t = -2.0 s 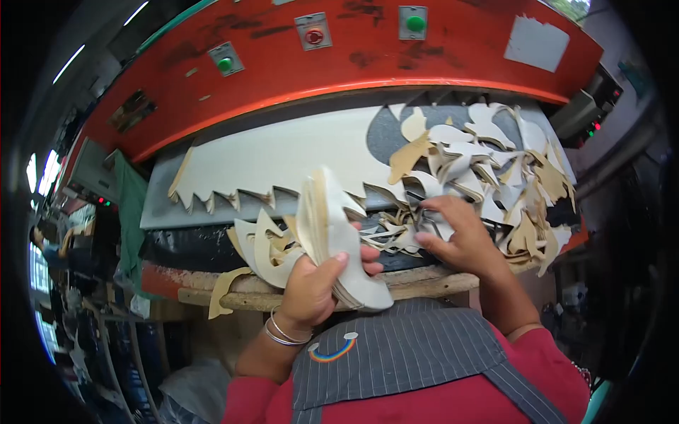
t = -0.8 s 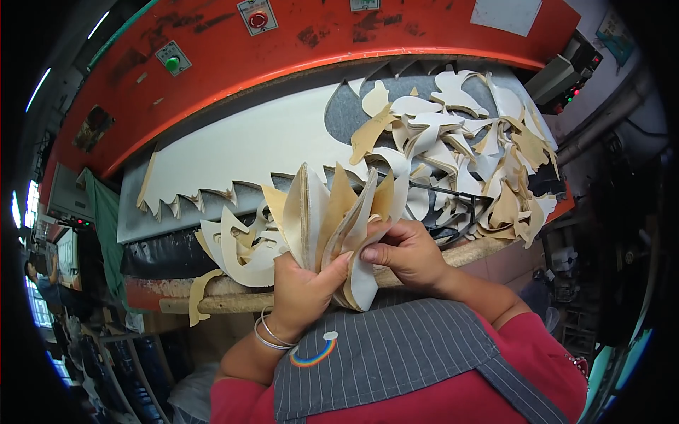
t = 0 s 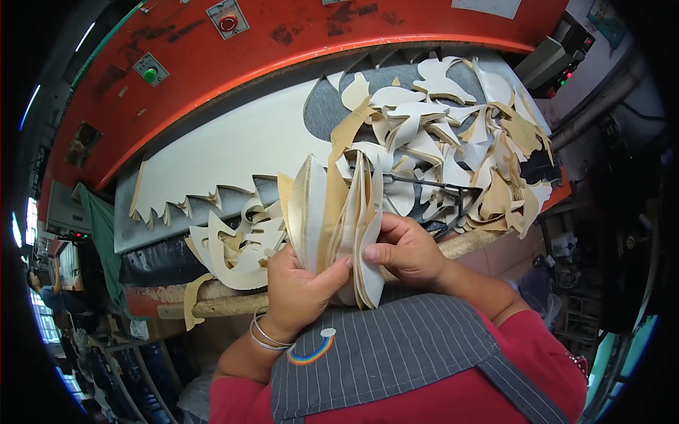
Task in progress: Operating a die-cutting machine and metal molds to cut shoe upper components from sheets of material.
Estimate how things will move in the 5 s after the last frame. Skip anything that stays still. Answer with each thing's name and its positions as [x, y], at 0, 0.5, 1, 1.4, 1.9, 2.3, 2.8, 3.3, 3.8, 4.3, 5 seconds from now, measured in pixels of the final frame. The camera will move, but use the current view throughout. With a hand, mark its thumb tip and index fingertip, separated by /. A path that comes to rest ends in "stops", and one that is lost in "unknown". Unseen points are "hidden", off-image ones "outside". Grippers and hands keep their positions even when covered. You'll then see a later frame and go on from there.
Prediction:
stack of cream cut shoe uppers: [336, 226] [341, 225] [340, 227] [341, 231] [342, 236] [340, 239] [342, 241] [338, 234] [342, 236] [337, 243] [351, 244]
left hand: [351, 260]/[344, 236] [356, 264]/[349, 236] [361, 266]/[353, 240] [367, 277]/[355, 244] unknown
right hand: [370, 248]/[347, 229] [376, 247]/[351, 233] [378, 249]/[349, 231] [377, 252]/[348, 233] [379, 258]/[349, 242] [377, 260]/[349, 244] [378, 258]/[350, 229] [368, 260]/[344, 238] [362, 250]/[340, 229] [364, 242]/[344, 226] [382, 253]/[346, 238]

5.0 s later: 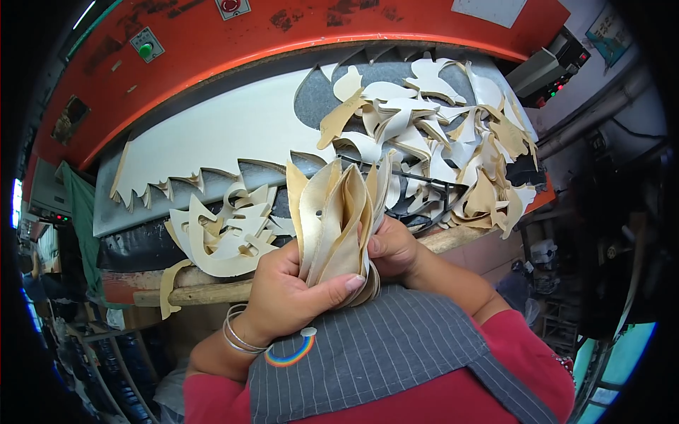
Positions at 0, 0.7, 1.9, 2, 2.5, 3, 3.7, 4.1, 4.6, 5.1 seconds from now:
stack of cream cut shoe uppers: [339, 228] [339, 231] [347, 217] [343, 221] [341, 223] [339, 228] [341, 228] [344, 228] [358, 211] [245, 246]
black metal cutting die: [420, 197] [420, 197] [420, 197] [420, 197] [420, 197] [420, 197] [420, 197] [420, 197] [420, 197] [362, 190]
left hand: [355, 281]/[350, 243] [354, 281]/[351, 246] [335, 264]/[343, 255] [335, 260]/[342, 249] [335, 256]/[332, 234] [327, 257]/[337, 245] [330, 255]/[342, 247] [330, 260]/[343, 255] [342, 269]/[344, 243] [203, 227]/[214, 210]
right hand: [371, 239]/[333, 223] [374, 243]/[331, 220] [374, 249]/[354, 230] [371, 249]/[351, 228] [353, 247]/[336, 222] [357, 243]/[333, 218] unknown

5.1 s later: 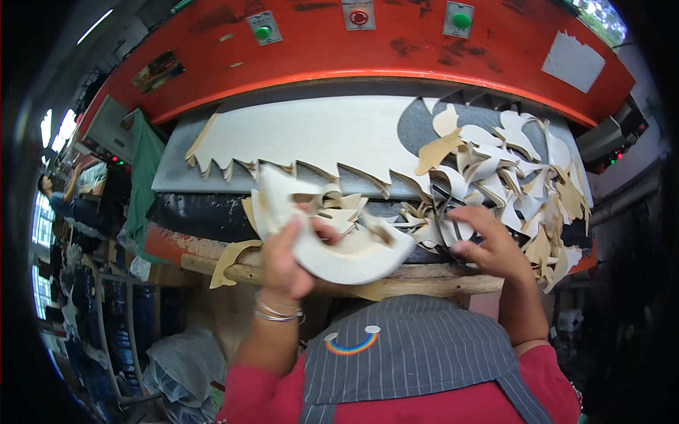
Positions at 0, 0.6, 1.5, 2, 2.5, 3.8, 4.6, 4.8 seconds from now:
stack of cream cut shoe uppers: [329, 246] [311, 245] stops
black metal cutting die: [451, 220] [461, 234] [377, 130] [377, 134] [376, 132] hidden hidden hidden
sliding cutting table with wooden edge: [371, 193] [371, 193] [371, 193] [371, 193] [371, 193] [371, 193] [381, 214] [382, 235]
left hand: [296, 218]/[309, 206] [259, 193]/[245, 186] [362, 157]/[348, 146] [349, 129]/[344, 116] [351, 126]/[347, 114] [218, 129]/[218, 141] [368, 280]/[374, 264] [370, 315]/[370, 293]
right hand: [454, 252]/[454, 216] [498, 264]/[504, 232] [386, 152]/[408, 143] [389, 185]/[401, 157] [387, 186]/[400, 158] [560, 82]/[597, 73] [392, 281]/[395, 268] [391, 310]/[392, 297]

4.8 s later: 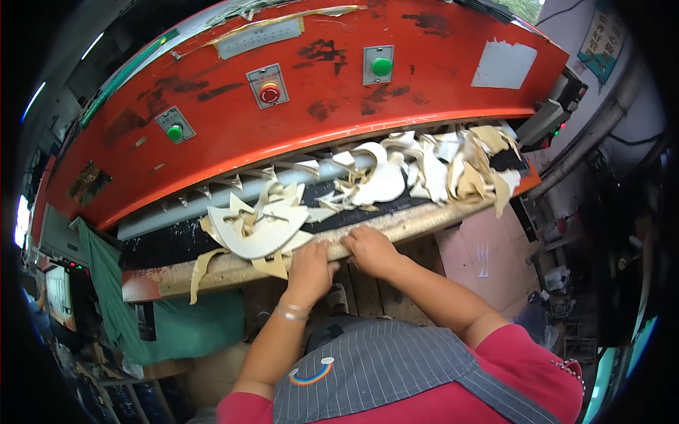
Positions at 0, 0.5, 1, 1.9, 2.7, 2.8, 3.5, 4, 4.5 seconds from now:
black metal cutting die: hidden [309, 179] [368, 174] [355, 186] [394, 144] [406, 140] [414, 247] [423, 254] [423, 254]
layered white material sheet: [255, 178] [255, 178] [255, 178] [242, 199] [245, 202] [246, 200] [239, 212] [234, 204] [246, 201]
sliding cutting table with wooden edge: [324, 199] [339, 242] stops
curved cream and tan cut piece: hidden hidden hidden hidden hidden hidden [353, 173] [329, 179] [153, 197]
second stack of cream cut shoe uppers: hidden [313, 174] [354, 174] hidden [377, 145] [379, 150] [408, 253] [414, 260] [414, 260]
left hand: [334, 269]/[326, 244] [285, 197]/[279, 185] [286, 206]/[279, 192] [316, 173]/[318, 160] [322, 173]/[323, 160] [321, 172]/[322, 160] [326, 165]/[323, 162] [310, 161]/[310, 163] [121, 193]/[129, 188]
right hand: [353, 260]/[347, 244] [299, 211]/[309, 193] [360, 155]/[362, 156] [352, 207]/[366, 191] [383, 171]/[397, 160] [388, 168]/[404, 158] [422, 273]/[424, 247] [342, 166]/[336, 154] [345, 159]/[341, 146]

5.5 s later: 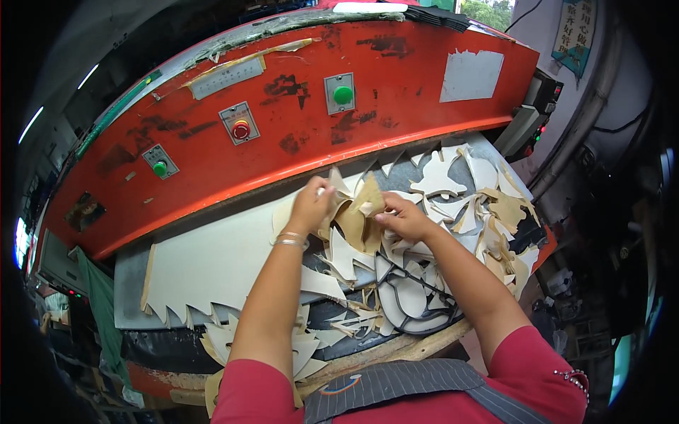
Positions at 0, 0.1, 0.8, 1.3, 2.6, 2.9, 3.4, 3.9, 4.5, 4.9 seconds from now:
curved cream and tan cut piece: [364, 207] [354, 216] [496, 231] [574, 225] [386, 206] [320, 255] [226, 337] [210, 334] [251, 367] [253, 348]
curved cream and tan cut strip: [335, 191] [335, 199] [356, 198] [412, 264] [286, 319] [259, 329] [204, 306] [196, 315] [229, 354] hidden
left hand: [328, 192]/[323, 194] [334, 197]/[330, 198] [348, 182]/[347, 189] [394, 241]/[387, 241] [264, 282]/[272, 269] [241, 296]/[255, 287] [166, 316]/[209, 301] [187, 327]/[199, 311] [212, 344]/[197, 330] [210, 349]/[194, 342]
right hand: [377, 218]/[369, 211] [371, 223]/[365, 218] [503, 228]/[506, 216] [596, 231]/[593, 227] [390, 193]/[373, 192] [322, 224]/[312, 200] [278, 350]/[266, 355] [238, 349]/[233, 314] [278, 378]/[272, 355] [399, 314]/[422, 285]

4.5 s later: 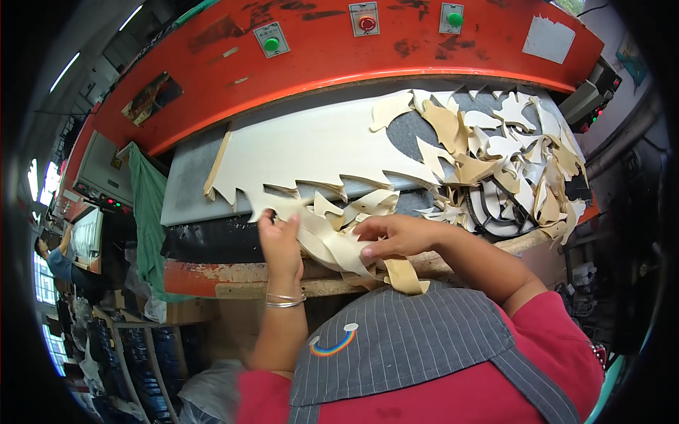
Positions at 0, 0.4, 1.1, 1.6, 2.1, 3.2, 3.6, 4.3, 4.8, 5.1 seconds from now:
black metal cutting die: [501, 207] [485, 202] [483, 211] [442, 225] [424, 212] [415, 224] [428, 230] [558, 195] [468, 195] [470, 209]
curved cream and tan cut piece: [337, 242] [338, 225] [338, 225] [338, 225] [338, 225] [338, 225] [338, 225] [338, 225] hidden hidden
second stack of cream cut shoe uppers: [491, 214] [478, 203] [463, 223] [446, 245] [409, 225] [401, 249] [410, 252] [321, 292] [331, 241] [361, 234]
left hand: [295, 217]/[277, 206] [279, 233]/[259, 228] [460, 240]/[468, 232] [440, 281]/[440, 250] [426, 236]/[420, 216] [415, 264]/[423, 245] [427, 255]/[432, 258] [268, 306]/[271, 285] [255, 218]/[281, 224] [290, 209]/[309, 208]
right hand: [368, 253]/[360, 232] [474, 220]/[495, 198] [490, 261]/[492, 245] [443, 282]/[441, 282] [439, 274]/[426, 248] [452, 284]/[446, 257] [445, 292]/[438, 265] [578, 210]/[563, 213] [474, 227]/[486, 208] [459, 246]/[464, 217]

